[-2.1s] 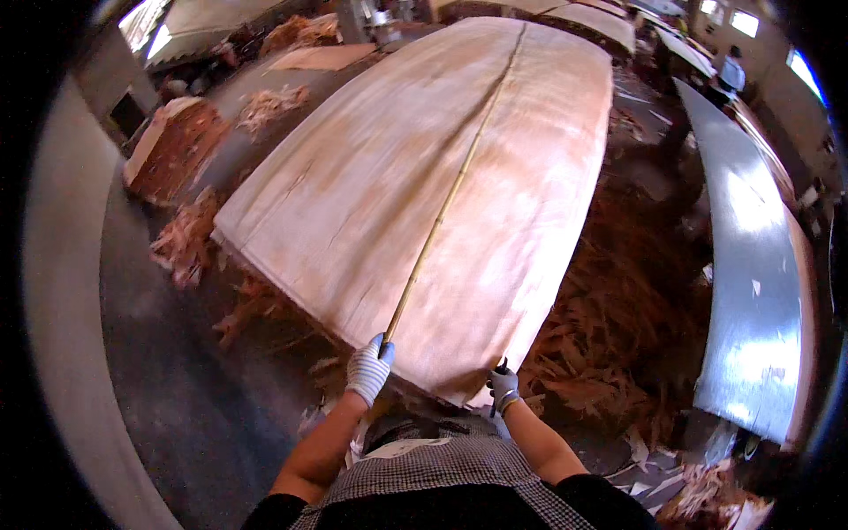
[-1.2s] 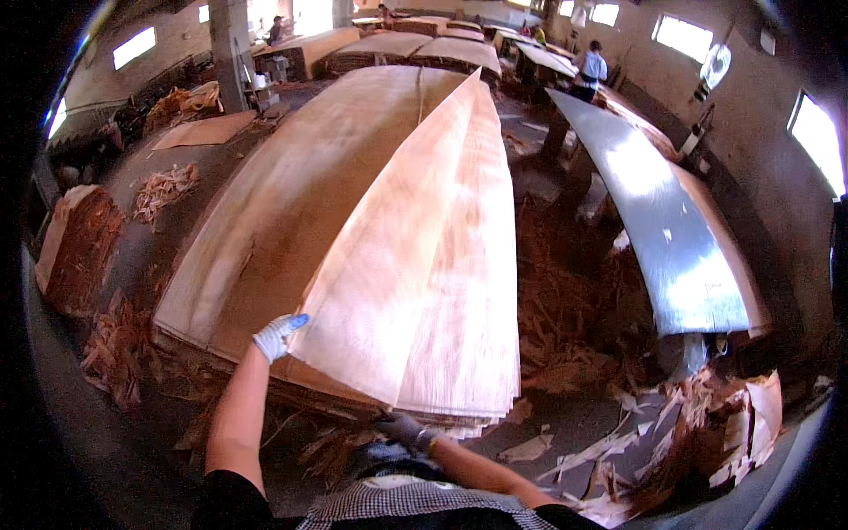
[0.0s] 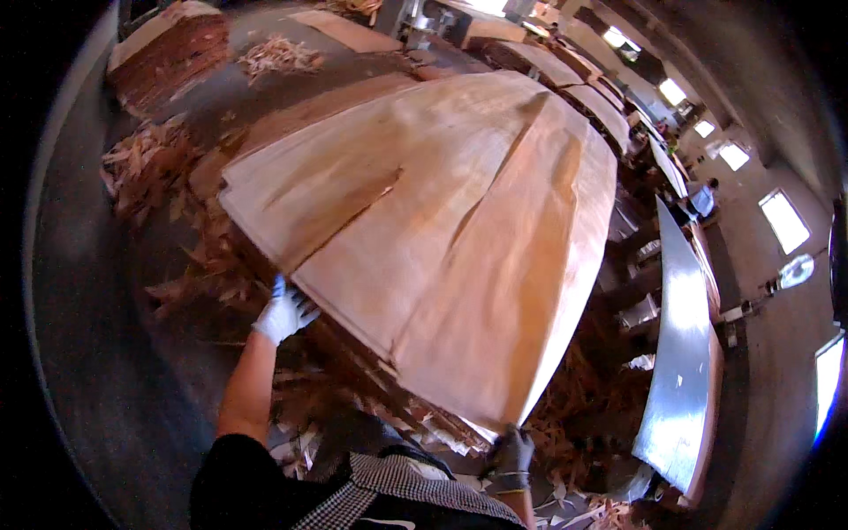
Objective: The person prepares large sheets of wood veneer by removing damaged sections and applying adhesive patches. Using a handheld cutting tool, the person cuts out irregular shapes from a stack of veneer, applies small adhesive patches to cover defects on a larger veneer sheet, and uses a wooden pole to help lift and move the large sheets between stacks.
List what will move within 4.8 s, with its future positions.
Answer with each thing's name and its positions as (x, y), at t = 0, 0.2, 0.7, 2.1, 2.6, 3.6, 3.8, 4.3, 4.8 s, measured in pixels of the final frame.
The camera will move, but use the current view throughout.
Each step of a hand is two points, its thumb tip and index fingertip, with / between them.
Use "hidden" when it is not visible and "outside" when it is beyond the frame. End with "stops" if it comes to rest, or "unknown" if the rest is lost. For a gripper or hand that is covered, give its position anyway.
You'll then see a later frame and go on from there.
long bamboo pole: hidden hidden (629, 330) hidden (703, 430) (703, 426) (701, 422) (695, 460) (696, 445)
large pale veneer sheet: (431, 238) (458, 241) (531, 300) (679, 401) (683, 399) (678, 401) (676, 398) (681, 417) (681, 415)
left hand: (276, 274)/(304, 280) (278, 286)/(301, 284) (295, 323)/(310, 317) (613, 447)/(608, 447) (626, 442)/(620, 442) (617, 456)/(611, 455) (623, 447)/(614, 448) stops
right hand: (511, 425)/(508, 429) (541, 439)/(541, 444) (562, 496)/(557, 501) (678, 499)/(676, 503) (684, 474)/(681, 478) (668, 495)/(667, 497) (671, 482)/(668, 485) (658, 522)/(657, 525) (669, 496)/(667, 498)

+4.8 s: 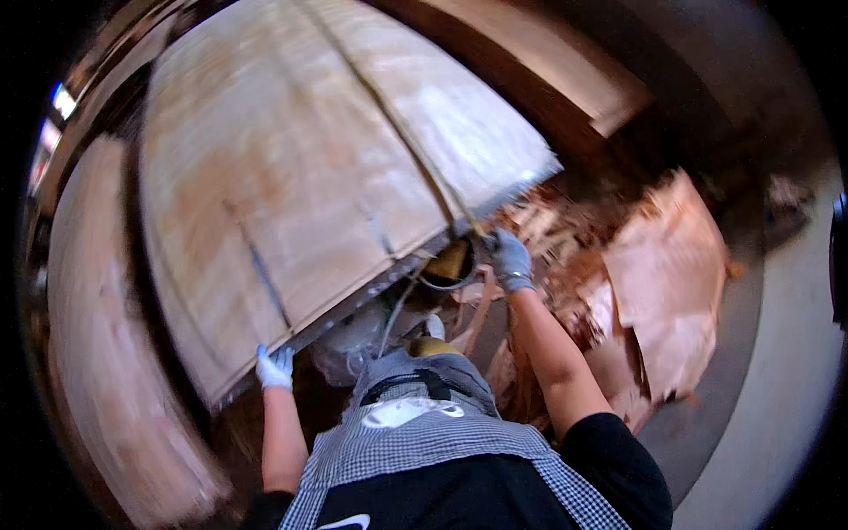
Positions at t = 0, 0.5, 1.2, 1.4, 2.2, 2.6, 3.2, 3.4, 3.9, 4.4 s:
pink veneer offcut: (659, 272) (659, 272) (677, 295) (669, 301) (423, 219) (329, 234) (308, 216) (317, 200) (316, 207) (306, 188)
left hand: (257, 344)/(268, 343) (322, 352)/(333, 361) (592, 329)/(582, 305) (607, 331)/(599, 321) (406, 328)/(398, 320) (314, 327)/(312, 322) (299, 310)/(297, 304) (298, 263)/(295, 262) (291, 273)/(286, 269) (335, 167)/(344, 156)
right hand: (486, 238)/(493, 239) (562, 348)/(563, 344) (617, 361)/(619, 348) (586, 372)/(588, 357) (412, 147)/(407, 128) (444, 284)/(445, 271) (402, 272)/(402, 267) (404, 216)/(411, 218) (405, 237)/(414, 236) (393, 242)/(401, 244)

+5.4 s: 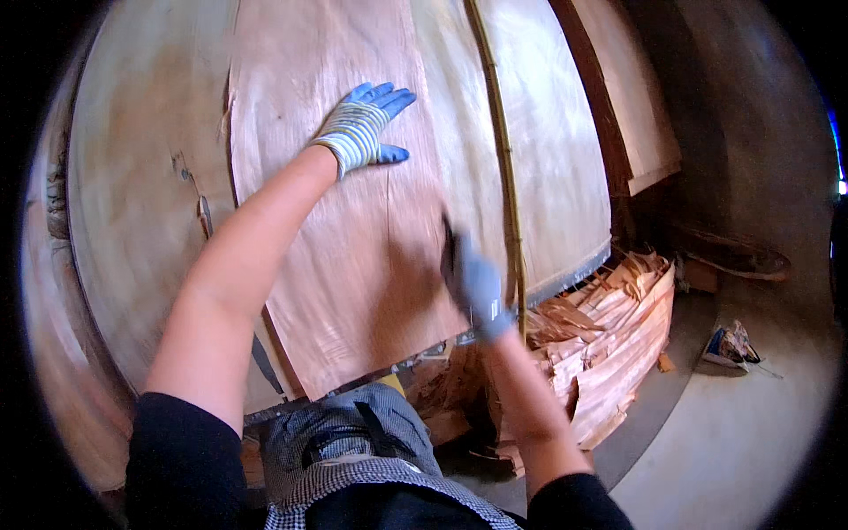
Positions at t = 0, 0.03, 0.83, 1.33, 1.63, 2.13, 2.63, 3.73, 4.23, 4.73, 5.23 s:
black utility knife: (448, 236) (442, 196) (414, 295) (405, 294) (411, 298) (369, 331) (271, 339) (322, 318) (320, 340) (247, 275) (200, 225)
pink veneer offcut: (347, 199) (347, 199) (347, 199) (275, 157) (113, 202) (174, 220) (166, 302) (233, 275) (233, 272) (198, 201) (198, 201)
left hand: (400, 150)/(408, 92) (403, 151)/(412, 91) (326, 86)/(282, 55) (187, 101)/(185, 117) (62, 182)/(68, 183) (143, 222)/(140, 210) (126, 149)/(156, 124) (237, 243)/(232, 203) (240, 252)/(237, 211) (197, 99)/(211, 80) (220, 127)/(218, 81)
right hand: (445, 253)/(451, 239) (445, 210)/(450, 203) (421, 304)/(421, 289) (412, 299)/(415, 289) (415, 300)/(417, 292) (364, 333)/(369, 314) (265, 347)/(259, 340) (309, 330)/(327, 324) (317, 344)/(334, 338) (250, 285)/(264, 276) (213, 247)/(224, 243)

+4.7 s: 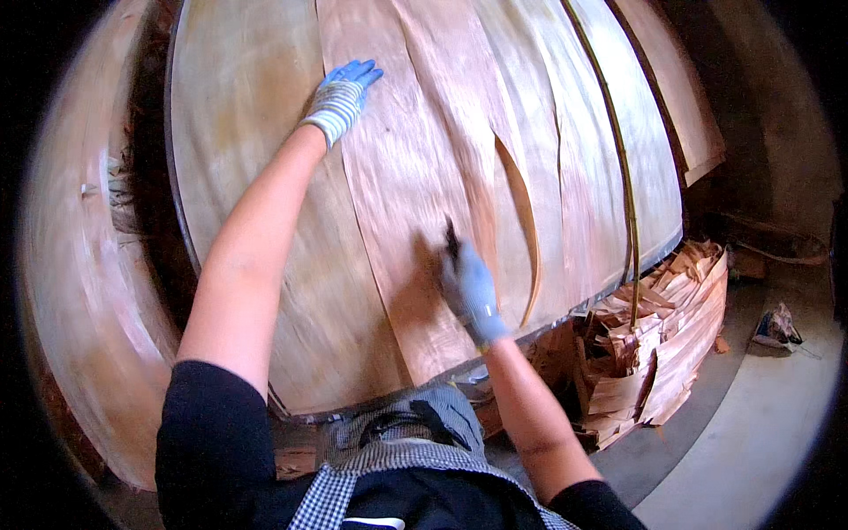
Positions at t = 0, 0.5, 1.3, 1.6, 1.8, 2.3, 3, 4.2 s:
black utility knife: (452, 241) (387, 198) (428, 151) (492, 401) (464, 301) (439, 256) stops
pink veneer offcut: (417, 172) (417, 172) (417, 172) (417, 172) (417, 172) (451, 110) (673, 237) hidden
left hand: (364, 85)/(377, 70) (396, 114)/(390, 72) (396, 127)/(390, 72) (393, 121)/(390, 66) unknown
right hand: (445, 253)/(451, 247) (395, 221)/(402, 219) (434, 165)/(446, 171) (485, 406)/(494, 391) (462, 321)/(467, 295) (464, 197)/(500, 170) (658, 371)/(678, 344) (600, 390)/(605, 379)

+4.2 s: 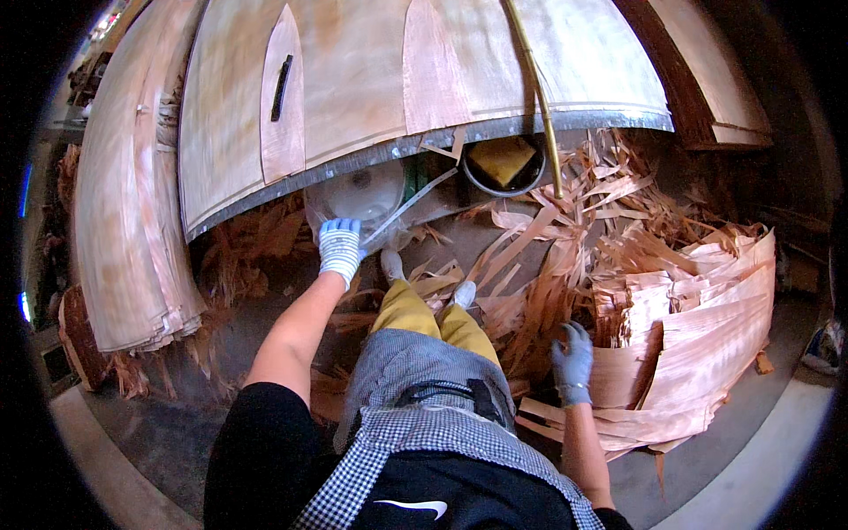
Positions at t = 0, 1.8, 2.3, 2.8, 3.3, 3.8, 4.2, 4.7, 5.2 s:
white adhesive tape strip: (404, 208) (594, 229) (615, 295) (526, 183) (608, 155) (427, 15) (532, 54) (554, 107) (562, 119)
left hand: (359, 242)/(358, 228) (489, 206)/(497, 172) (438, 208)/(422, 199) (516, 190)/(514, 191) (499, 102)/(502, 96) (410, 19)/(404, 8) (440, 16)/(441, 7) (416, 155)/(401, 125) (476, 137)/(478, 111)
right hand: (557, 344)/(566, 327) (673, 291)/(671, 298) (570, 301)/(580, 297) (536, 174)/(536, 176) (603, 47)/(601, 42) (439, 17)/(459, 19) (489, 5)/(493, 8) (450, 119)/(460, 111) (514, 150)/(520, 151)

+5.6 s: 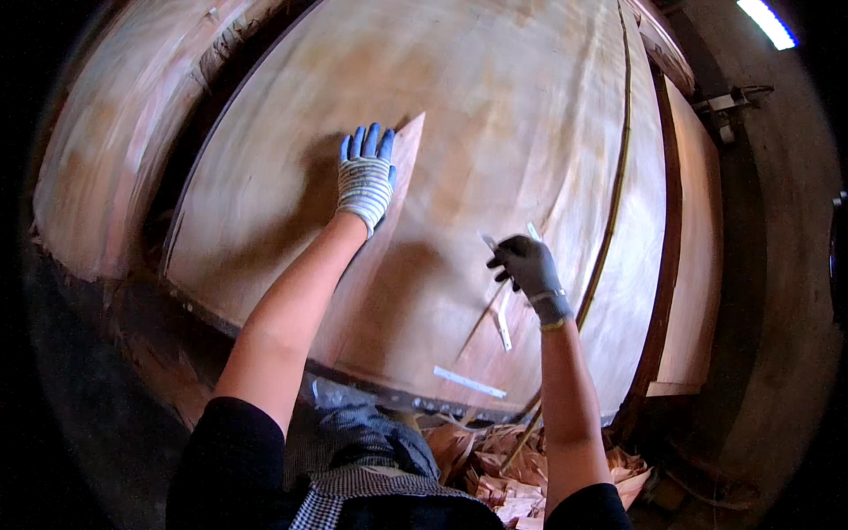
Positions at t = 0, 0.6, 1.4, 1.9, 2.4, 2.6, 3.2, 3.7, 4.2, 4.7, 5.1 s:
long bamboo pole: (613, 212) (613, 212) (613, 212) (613, 212) (613, 212) (613, 212) (613, 212) (613, 212) (613, 212) (570, 278) (338, 263)
black utility knife: (355, 250) (355, 250) (355, 250) (355, 250) (355, 250) (355, 250) (369, 237) (433, 357) (533, 434) (514, 461) (373, 485)
white adhesive tape strip: (501, 311) (467, 207) (401, 198) (347, 325) (323, 318) (363, 336) (388, 269) hidden hidden hidden hidden
left hand: (390, 164)/(391, 132) (411, 142)/(422, 129) (387, 174)/(392, 154) (278, 290)/(269, 263) (310, 334)/(307, 308) (330, 341)/(325, 316) (376, 293)/(379, 276) (433, 371)/(426, 353) (333, 333)/(311, 307) (384, 409)/(387, 384) (224, 326)/(220, 303)
right hand: (500, 249)/(496, 253) (447, 153)/(464, 165) (402, 153)/(416, 163) (358, 328)/(361, 330) (331, 316)/(337, 310) (367, 329)/(370, 334) (398, 266)/(422, 274) (454, 339)/(441, 327) (521, 428)/(517, 421) (497, 446)/(496, 448) (362, 474)/(368, 468)

